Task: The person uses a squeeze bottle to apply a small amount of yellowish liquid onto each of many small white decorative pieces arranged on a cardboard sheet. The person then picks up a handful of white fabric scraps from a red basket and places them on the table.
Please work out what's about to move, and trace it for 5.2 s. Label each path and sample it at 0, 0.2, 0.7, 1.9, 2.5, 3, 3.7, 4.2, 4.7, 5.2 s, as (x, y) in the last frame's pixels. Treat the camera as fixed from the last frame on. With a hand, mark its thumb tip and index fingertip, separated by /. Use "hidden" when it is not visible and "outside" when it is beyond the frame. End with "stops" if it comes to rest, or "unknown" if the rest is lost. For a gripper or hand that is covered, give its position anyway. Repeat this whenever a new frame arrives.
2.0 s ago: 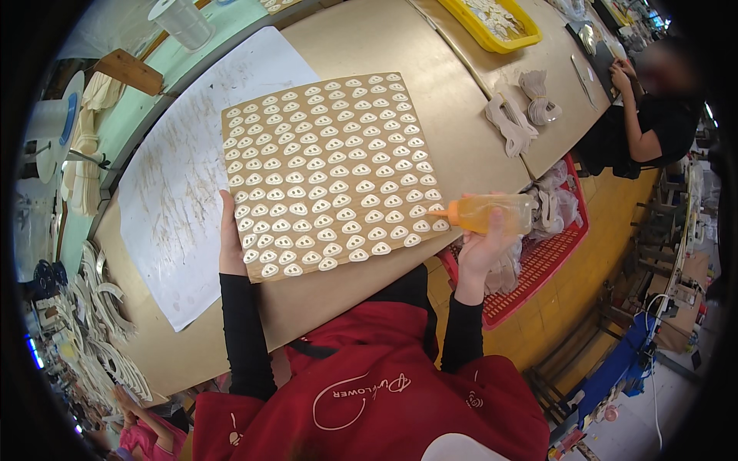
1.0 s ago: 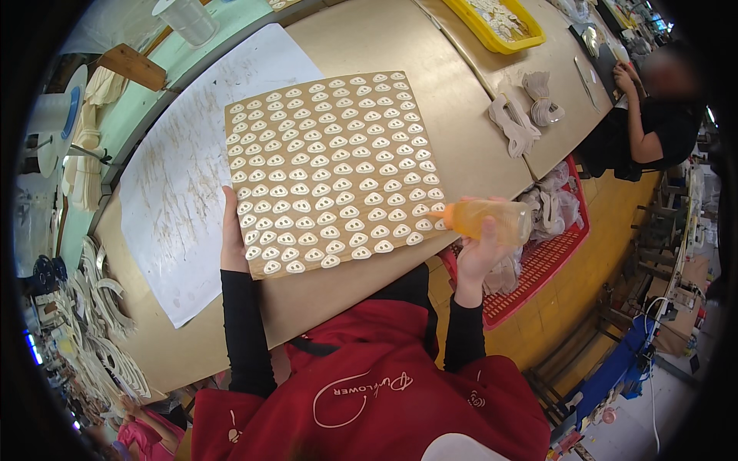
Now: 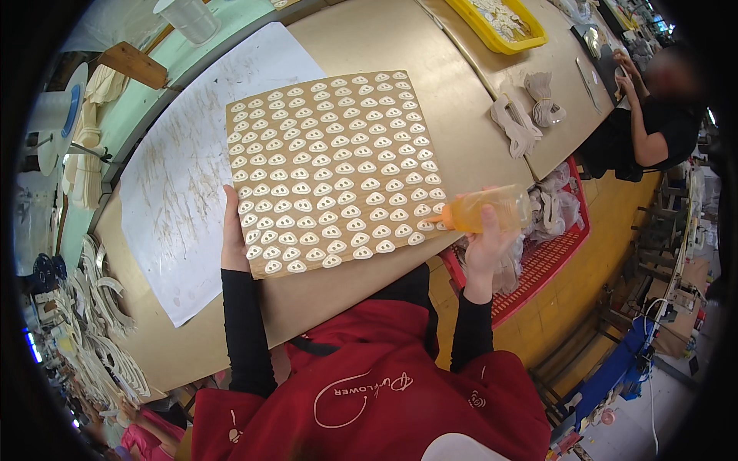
squeeze bottle of yellowish liquid with orange nozzle: (484, 211) (488, 212) (493, 216) (494, 221) (492, 223) (493, 222) (490, 223) (481, 218) (512, 219) (505, 231)
right hand: (485, 202)/(489, 189) (489, 202)/(493, 189) (498, 207)/(498, 192) (497, 214)/(500, 198) (492, 216)/(500, 199) (495, 216)/(501, 199) (490, 217)/(498, 197) (480, 214)/(487, 192) (541, 220)/(512, 193) (540, 222)/(497, 203)

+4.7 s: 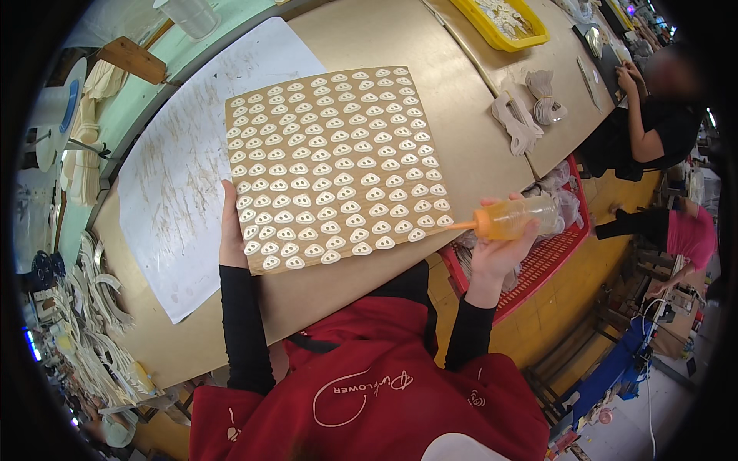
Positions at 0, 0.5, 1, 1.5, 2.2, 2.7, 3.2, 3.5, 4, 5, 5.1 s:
squeeze bottle of yellowish liquid with orange nozzle: (512, 219) (505, 231) (488, 227) (509, 243) (478, 246) (478, 240) (508, 234) (516, 241) (478, 225) (506, 215) (502, 207)
right hand: (542, 220)/(512, 193) (540, 222)/(497, 202) (522, 217)/(478, 202) (545, 239)/(504, 217) (510, 222)/(457, 221) (512, 216)/(459, 210) (548, 233)/(504, 206) (543, 250)/(521, 210) (484, 223)/(488, 197) (527, 214)/(505, 191) (527, 206)/(500, 186)

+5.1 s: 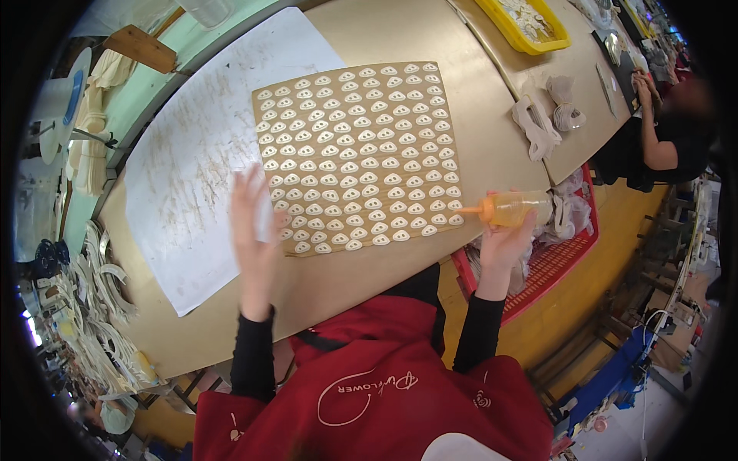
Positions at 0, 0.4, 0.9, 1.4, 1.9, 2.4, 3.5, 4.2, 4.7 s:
squeeze bottle of yellowish liquid with orange nozzle: (513, 209) (503, 211) (495, 203) (497, 201) (508, 205) stops
left hand: (284, 210)/(262, 173) (420, 213)/(379, 153) (404, 227)/(404, 192) (389, 248)/(396, 214) (399, 255)/(405, 221) (408, 242)/(411, 210) unknown
right hand: (537, 209)/(512, 188) (527, 217)/(506, 191) (517, 206)/(494, 183) (517, 203)/(496, 180) (533, 211)/(506, 185) stops

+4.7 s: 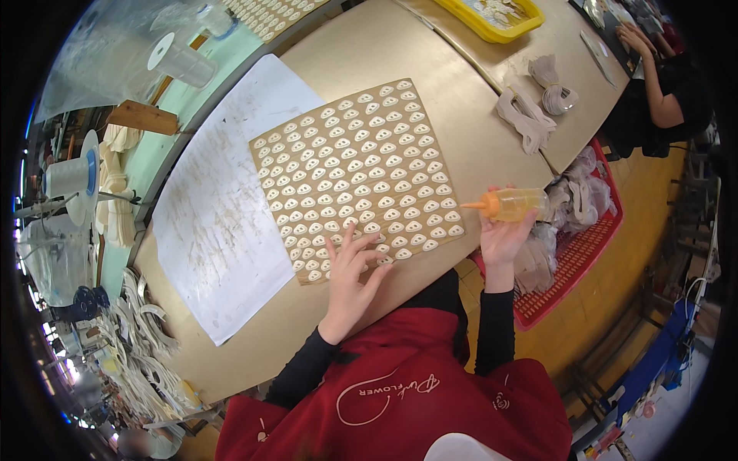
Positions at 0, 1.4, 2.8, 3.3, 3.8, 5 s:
squeeze bottle of yellowish liquid with orange nozzle: (513, 205) (427, 226) (415, 187) (420, 196) (410, 201) (399, 204)
left hand: (383, 264)/(386, 250) (433, 310)/(440, 300) stops
right hand: (537, 208)/(509, 185) (412, 240)/(436, 188) (408, 185)/(420, 168) (408, 199)/(425, 167) (395, 211)/(412, 175) (384, 214)/(399, 178)

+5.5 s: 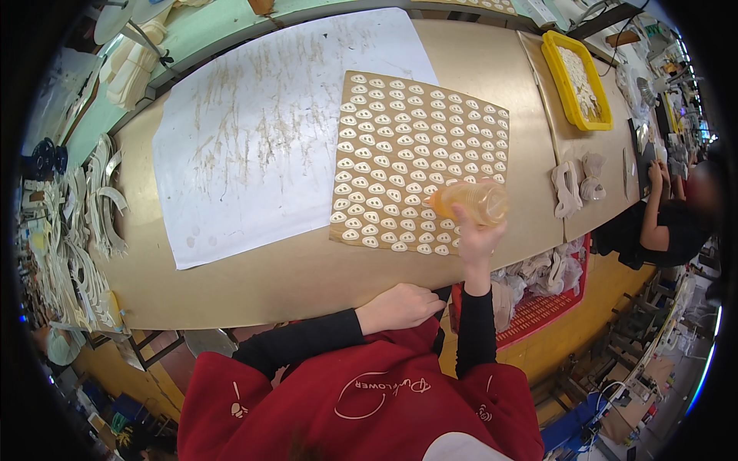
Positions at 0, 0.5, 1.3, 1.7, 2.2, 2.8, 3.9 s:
squeeze bottle of yellowish liquid with orange nozzle: (469, 203) (476, 201) (482, 212) (509, 203) (508, 219) (479, 232) (475, 234)
right hand: (451, 205)/(479, 180) (462, 200)/(487, 181) (468, 211)/(496, 192) (517, 204)/(516, 195) (525, 216)/(520, 203) (472, 231)/(497, 214) (459, 236)/(490, 215)

